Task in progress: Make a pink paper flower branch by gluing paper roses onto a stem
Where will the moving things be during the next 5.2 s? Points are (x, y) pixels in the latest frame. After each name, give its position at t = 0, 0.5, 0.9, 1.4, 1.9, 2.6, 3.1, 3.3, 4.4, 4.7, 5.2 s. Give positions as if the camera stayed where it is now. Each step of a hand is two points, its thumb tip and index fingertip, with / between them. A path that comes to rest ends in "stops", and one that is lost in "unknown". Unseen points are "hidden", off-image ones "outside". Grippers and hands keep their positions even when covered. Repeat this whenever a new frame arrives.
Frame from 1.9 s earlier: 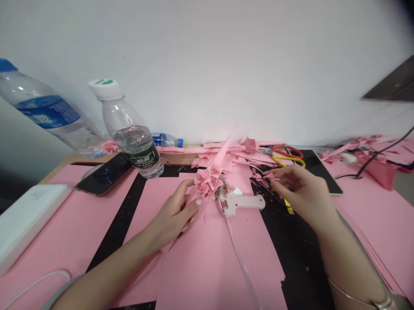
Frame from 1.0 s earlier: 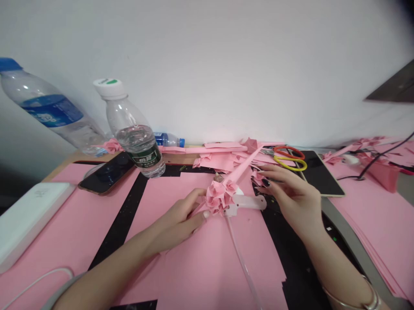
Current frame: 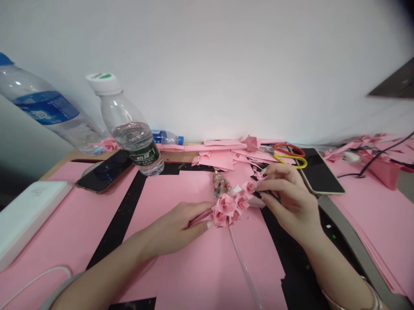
small pink paper rose: (250, 187) (246, 191) (247, 197) (246, 198) (245, 194) (243, 193) (244, 191) (245, 190) (242, 201) (241, 199) (242, 196)
left hand: (212, 221)/(210, 229) (212, 222)/(217, 228) (210, 222)/(223, 225) (210, 222)/(222, 226) (214, 221)/(219, 226) (214, 221)/(218, 226) (215, 221)/(215, 228) (215, 220)/(216, 226) (211, 223)/(215, 229) (213, 223)/(212, 231) (210, 225)/(210, 232)
right hand: (261, 189)/(256, 190) (261, 191)/(252, 192) (261, 193)/(250, 198) (256, 198)/(244, 197) (254, 192)/(246, 191) (252, 193)/(243, 193) (253, 192)/(245, 189) (255, 190)/(248, 187) (251, 196)/(239, 196) (250, 196)/(239, 192) (253, 194)/(241, 192)

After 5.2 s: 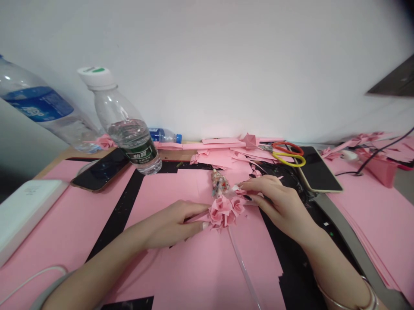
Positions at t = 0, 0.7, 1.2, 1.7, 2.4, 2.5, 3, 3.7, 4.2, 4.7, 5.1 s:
left hand: (208, 224)/(208, 230) (208, 224)/(206, 231) (209, 224)/(210, 230) (208, 223)/(199, 231) (207, 221)/(198, 229) (208, 221)/(199, 229) (207, 223)/(196, 230) (207, 222)/(200, 231) (212, 224)/(216, 232) (210, 224)/(204, 235) (210, 222)/(214, 228)
right hand: (251, 192)/(240, 190) (250, 196)/(236, 194) (251, 198)/(237, 198) (253, 196)/(241, 193) (252, 197)/(237, 195) (253, 196)/(238, 194) (250, 197)/(236, 196) (250, 200)/(235, 199) (249, 199)/(242, 201) (245, 201)/(240, 203) (248, 193)/(247, 195)

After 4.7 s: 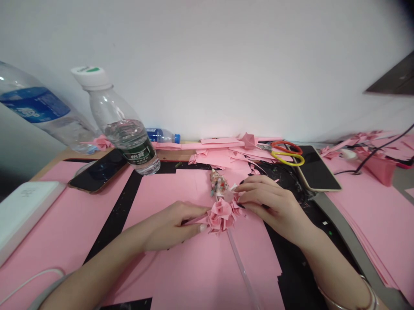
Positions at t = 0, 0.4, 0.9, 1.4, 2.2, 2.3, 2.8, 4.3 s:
pink paper flower branch: (222, 214) (222, 211) (224, 205) (223, 204) (222, 203) (222, 202) (205, 170) (207, 181)
white hot glue gun: (220, 186) (220, 186) (220, 186) (220, 186) (220, 186) (220, 186) (231, 197) (264, 178)
small pink paper rose: (237, 201) (238, 196) (240, 188) (236, 189) (233, 188) (233, 187) (211, 154) (217, 167)
left hand: (209, 224)/(202, 236) (209, 223)/(213, 228) (207, 220)/(221, 196) (206, 222)/(221, 198) (202, 223)/(219, 208) (202, 221)/(216, 212) (195, 195)/(194, 197) (200, 196)/(205, 195)
right hand: (243, 201)/(238, 204) (247, 193)/(246, 195) (251, 187)/(249, 189) (249, 190)/(245, 193) (246, 190)/(238, 194) (248, 191)/(241, 190) (245, 205)/(234, 188) (254, 186)/(250, 189)

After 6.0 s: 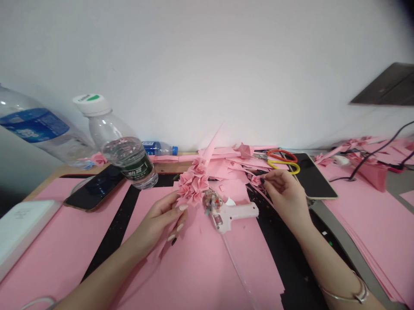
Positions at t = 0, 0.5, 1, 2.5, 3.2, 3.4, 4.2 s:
pink paper flower branch: (193, 184) (208, 196) (210, 198) (215, 208) stops
small pink paper rose: (199, 166) (215, 181) (219, 186) (227, 193) stops
small pink paper rose: (256, 181) (248, 191) (243, 196) (237, 197) stops
left hand: (189, 204)/(175, 212) (198, 213)/(203, 209) (201, 219)/(204, 214) (205, 226)/(198, 235) (204, 228)/(205, 235) stops
right hand: (263, 180)/(264, 178) (255, 193)/(251, 189) (249, 201)/(248, 197) (246, 202)/(241, 204) (248, 200)/(237, 202) stops

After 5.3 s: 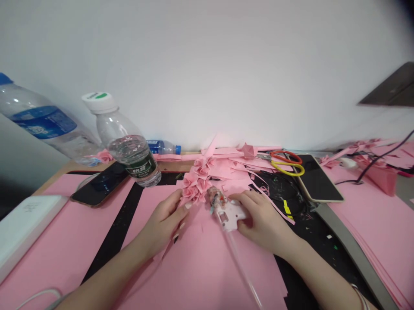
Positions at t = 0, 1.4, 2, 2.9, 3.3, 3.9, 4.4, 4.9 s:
pink paper flower branch: (197, 183) (211, 199) (211, 200) (192, 181) (195, 183) (193, 183) (192, 182) (191, 181)
white hot glue gun: (229, 213) (268, 188) (269, 189) (251, 195) (244, 208) stops
small pink paper rose: (202, 167) (221, 186) (221, 186) (198, 164) (200, 167) (199, 167) (197, 165) (196, 163)
small pink paper rose: (209, 164) (228, 185) (228, 185) (205, 164) (207, 166) (205, 166) (204, 164) (203, 162)
left hand: (193, 201)/(186, 208) (194, 215)/(188, 222) (195, 214)/(189, 223) (188, 197)/(180, 208) (190, 200)/(183, 209) (192, 199)/(185, 207) (190, 198)/(181, 206) (189, 198)/(185, 203)
right hand: (246, 217)/(230, 200) (258, 196)/(259, 198) (260, 196)/(260, 199) (259, 203)/(251, 186) (261, 188)/(256, 187) (254, 170)/(241, 171) (254, 176)/(244, 171) (251, 162)/(240, 164)

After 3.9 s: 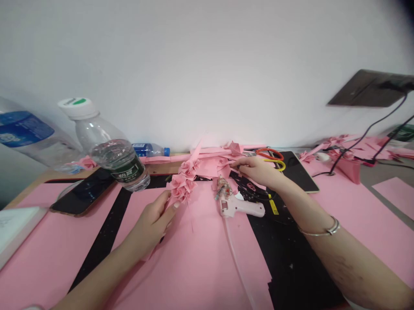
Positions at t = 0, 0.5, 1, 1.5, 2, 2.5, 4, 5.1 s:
pink paper flower branch: (182, 184) (181, 183) (180, 182) (165, 173) (161, 172) (177, 178) (195, 192) (204, 210)
small pink paper rose: (187, 168) (185, 166) (184, 164) (166, 156) (161, 153) (178, 161) (201, 178) (215, 200)
small pink paper rose: (193, 167) (192, 165) (191, 163) (174, 151) (169, 148) (184, 156) (210, 176) (223, 201)
small pink paper rose: hidden hidden hidden hidden (187, 164) (205, 202) (237, 176) (225, 190)
left hand: (181, 200)/(175, 208) (179, 199)/(170, 208) (178, 199)/(174, 204) (170, 193)/(167, 195) (167, 192)/(161, 198) (190, 207)/(182, 198) (185, 214)/(179, 219) (189, 228)/(187, 233)
right hand: (240, 168)/(228, 169) (240, 173)/(232, 169) (237, 160)/(228, 163) (211, 165)/(201, 166) (191, 159)/(186, 163) (216, 201)/(213, 196) (246, 179)/(239, 175) (236, 188)/(225, 189)

